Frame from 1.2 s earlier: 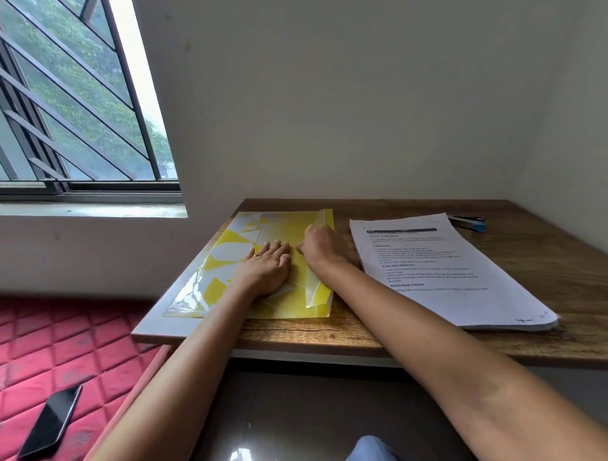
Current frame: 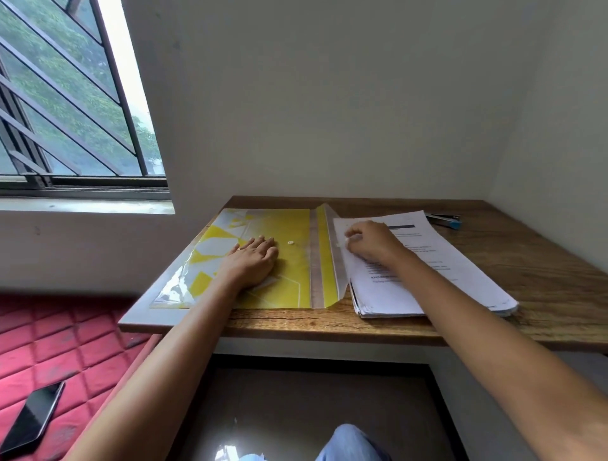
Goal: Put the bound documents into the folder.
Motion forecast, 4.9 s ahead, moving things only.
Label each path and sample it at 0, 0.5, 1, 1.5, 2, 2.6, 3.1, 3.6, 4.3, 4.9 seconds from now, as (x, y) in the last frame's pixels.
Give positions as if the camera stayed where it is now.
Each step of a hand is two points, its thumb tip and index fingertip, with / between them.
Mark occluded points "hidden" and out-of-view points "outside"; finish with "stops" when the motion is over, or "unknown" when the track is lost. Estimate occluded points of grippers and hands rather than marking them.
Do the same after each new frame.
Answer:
yellow plastic envelope folder: (260, 257) (258, 258) (254, 259) (255, 260) (255, 260) (256, 258) (253, 258) stops
stack of white printed documents: (411, 263) (411, 263) (411, 263) (409, 261) (419, 232) (402, 221) (385, 240) (379, 248) (322, 247) (309, 252)
left hand: (274, 247)/(271, 235) (341, 249)/(334, 237) (343, 255)/(337, 239) (343, 254)/(337, 239) (341, 253)/(339, 240) (303, 256)/(302, 232) (309, 251)/(292, 251) (289, 237)/(284, 244) (299, 223)/(288, 233) (302, 226)/(293, 238)
right hand: (348, 241)/(347, 232) (350, 242)/(348, 234) (439, 231)/(442, 241) (431, 240)/(433, 243) (447, 219)/(439, 218) (431, 216)/(430, 209) (415, 237)/(414, 230) (407, 239)/(402, 237) (345, 229)/(346, 229) (344, 213)/(326, 226)

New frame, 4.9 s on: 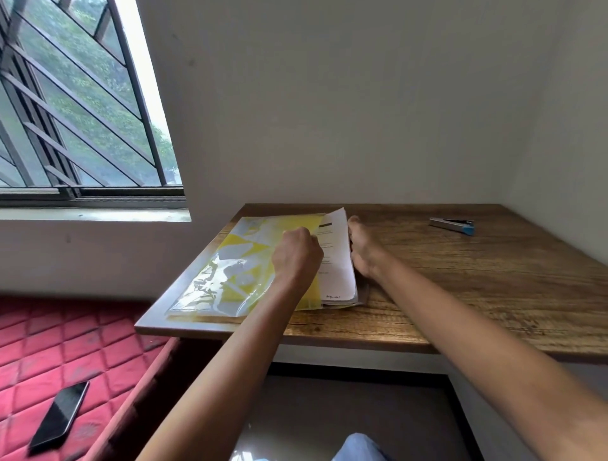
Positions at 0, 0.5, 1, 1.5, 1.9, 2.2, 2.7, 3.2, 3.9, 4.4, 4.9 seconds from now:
yellow plastic envelope folder: (258, 264) (263, 262) (265, 265) (276, 265) (316, 262) (319, 262) (318, 261) (318, 263) (332, 248) (336, 245) (337, 247)
stack of white printed documents: (315, 259) (274, 258) (268, 260) (273, 261) (312, 259) (314, 258) (314, 258) (314, 258) (327, 243) (331, 240) (332, 242)
left hand: (308, 233)/(301, 244) (308, 236)/(303, 246) (307, 258)/(299, 247) (319, 264)/(308, 246) (350, 257)/(347, 246) (353, 264)/(350, 244) (350, 263)/(346, 244) (350, 263)/(347, 245) (350, 252)/(343, 236) (352, 248)/(347, 232) (358, 252)/(351, 232)
right hand: (351, 220)/(332, 232) (336, 210)/(311, 232) (327, 226)/(324, 230) (357, 255)/(376, 235) (375, 233)/(371, 226) (364, 237)/(356, 243) (356, 252)/(350, 242) (355, 250)/(349, 245) (363, 247)/(361, 233) (364, 241)/(363, 228) (455, 235)/(459, 213)

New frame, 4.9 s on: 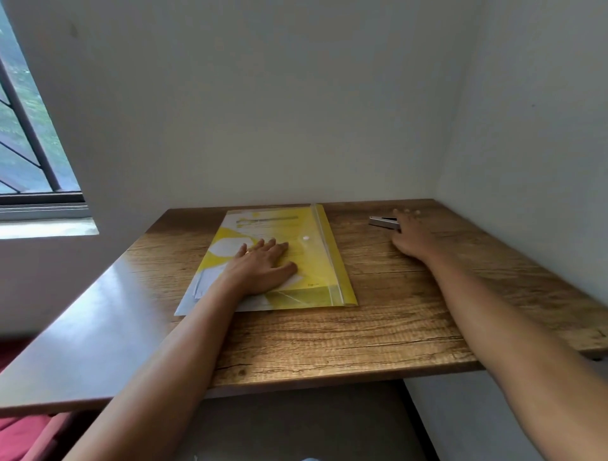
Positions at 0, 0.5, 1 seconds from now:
silver and blue stapler: (389, 223) (376, 232) (375, 233)
right hand: (393, 234)/(396, 211) (379, 238)/(383, 231) (367, 238)/(377, 231)

